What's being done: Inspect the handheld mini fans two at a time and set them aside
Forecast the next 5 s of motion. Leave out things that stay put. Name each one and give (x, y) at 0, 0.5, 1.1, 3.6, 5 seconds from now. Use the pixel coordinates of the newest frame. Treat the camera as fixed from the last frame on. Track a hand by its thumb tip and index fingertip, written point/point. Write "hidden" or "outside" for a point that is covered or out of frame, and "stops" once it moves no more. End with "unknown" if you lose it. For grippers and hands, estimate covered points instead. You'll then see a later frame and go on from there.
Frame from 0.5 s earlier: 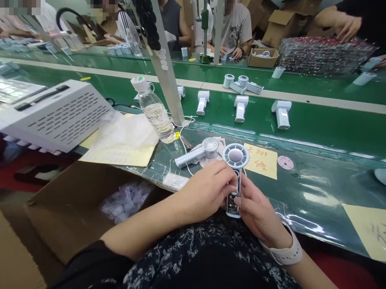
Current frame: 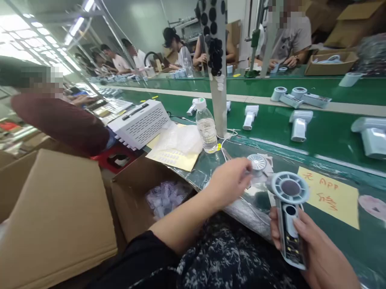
light blue handheld mini fan: (249, 167) (249, 167) (249, 167) (249, 165) (228, 162)
light blue handheld mini fan: (291, 217) (319, 208) (325, 201) hidden hidden
light blue handheld mini fan: (373, 136) (373, 136) (373, 136) (327, 131) (266, 157)
white charging cable: (226, 157) (226, 157) (226, 157) (226, 157) (246, 228)
translucent white sheet: (179, 140) (182, 140) (259, 167) (179, 138) (179, 138)
left hand: (247, 178)/(248, 175) (165, 141)/(165, 143) (269, 177)/(269, 183) (246, 175)/(246, 158) (216, 148)/(244, 167)
right hand: (286, 215)/(272, 210) (312, 203)/(302, 201) (328, 205)/(312, 200) (325, 146)/(326, 153) (259, 204)/(266, 223)

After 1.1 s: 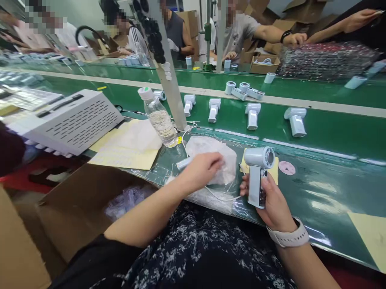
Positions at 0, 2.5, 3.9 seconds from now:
light blue handheld mini fan: (189, 161) (208, 156) (182, 156)
light blue handheld mini fan: (296, 120) (263, 120) (198, 146)
white charging cable: (214, 195) (214, 195) (200, 213)
translucent white sheet: (212, 157) (132, 138) (132, 138)
left hand: (220, 164)/(221, 169) (205, 166)/(204, 150) (157, 143)/(193, 158)
right hand: (258, 176)/(251, 175) (259, 132)/(261, 138) (209, 188)/(216, 203)

